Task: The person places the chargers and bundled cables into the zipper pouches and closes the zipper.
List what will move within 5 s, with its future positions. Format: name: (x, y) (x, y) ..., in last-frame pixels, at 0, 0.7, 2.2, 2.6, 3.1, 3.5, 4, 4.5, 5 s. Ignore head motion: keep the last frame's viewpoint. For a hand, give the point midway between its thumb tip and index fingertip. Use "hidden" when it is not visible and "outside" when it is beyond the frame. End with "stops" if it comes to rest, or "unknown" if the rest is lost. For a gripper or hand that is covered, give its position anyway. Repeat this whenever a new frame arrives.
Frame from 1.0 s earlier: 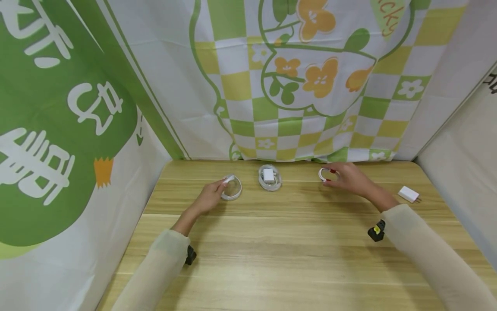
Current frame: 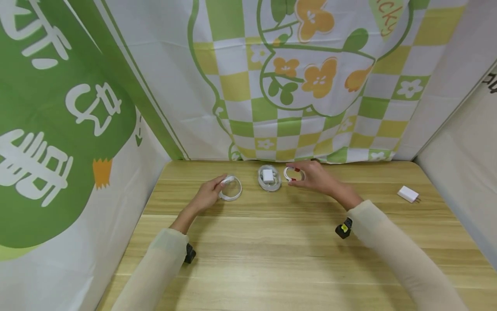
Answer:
coiled white cable with red ties: (294, 174) (275, 177) (248, 178) (244, 179) (243, 180) (242, 183) (241, 184) (237, 187) (237, 187)
right hand: (280, 175) (263, 177) (236, 180) (234, 180) (232, 182) (231, 185) stops

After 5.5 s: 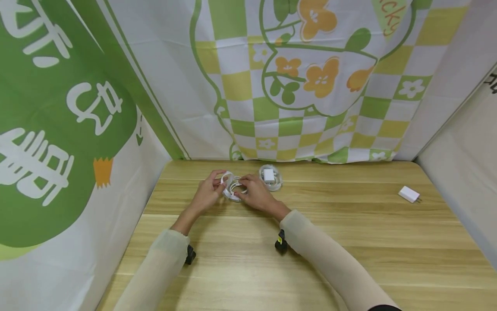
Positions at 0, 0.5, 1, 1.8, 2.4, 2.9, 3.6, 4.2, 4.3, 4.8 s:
right hand: (231, 187) (234, 188) (234, 188) (244, 183) (256, 182) (270, 182) (290, 182) (311, 183) (314, 183) (329, 182)

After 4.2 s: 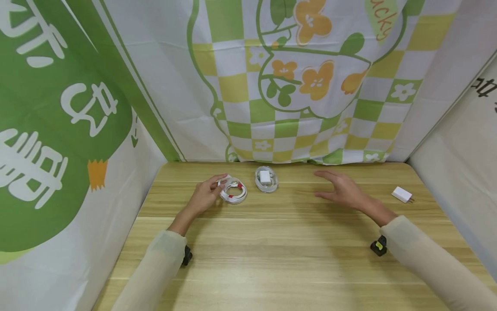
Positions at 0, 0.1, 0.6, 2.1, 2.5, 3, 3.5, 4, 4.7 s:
right hand: (307, 184) (310, 184) (324, 183) (363, 189) (369, 191) (378, 192) (380, 193) stops

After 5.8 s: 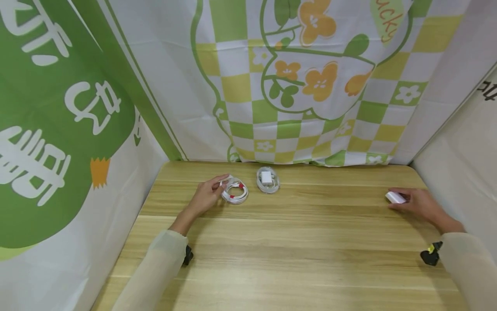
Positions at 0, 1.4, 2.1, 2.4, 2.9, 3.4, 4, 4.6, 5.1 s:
white charger plug: (396, 198) (372, 194) (358, 191) (352, 190) (340, 188) (330, 187) (316, 187) (302, 186) (292, 185)
right hand: (380, 197) (356, 194) (343, 192) (338, 190) (327, 189) (316, 188) (303, 188) (289, 187) (280, 187)

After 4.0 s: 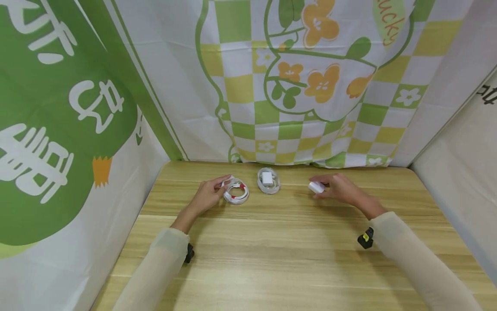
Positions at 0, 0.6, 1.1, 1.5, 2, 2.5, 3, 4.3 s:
white charger plug: (317, 187) (303, 187) (293, 186) (283, 186) (273, 186) (263, 188) (254, 188) (241, 187)
right hand: (304, 188) (290, 187) (281, 187) (272, 188) (262, 189) (252, 191) (244, 190) (230, 189)

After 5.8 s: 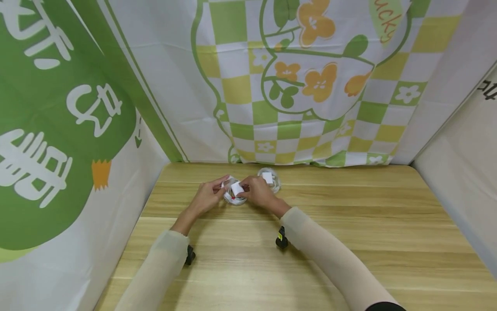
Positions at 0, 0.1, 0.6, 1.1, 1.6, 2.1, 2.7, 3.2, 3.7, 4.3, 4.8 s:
left hand: (223, 181) (223, 181) (225, 180) (228, 180) (227, 179) (230, 179) (232, 181) (231, 183) (225, 188) (230, 189) (232, 191)
right hand: (232, 190) (232, 191) (234, 189) (242, 182) (238, 183) (235, 186) (239, 192) (239, 191) (239, 189) (242, 188) (245, 194)

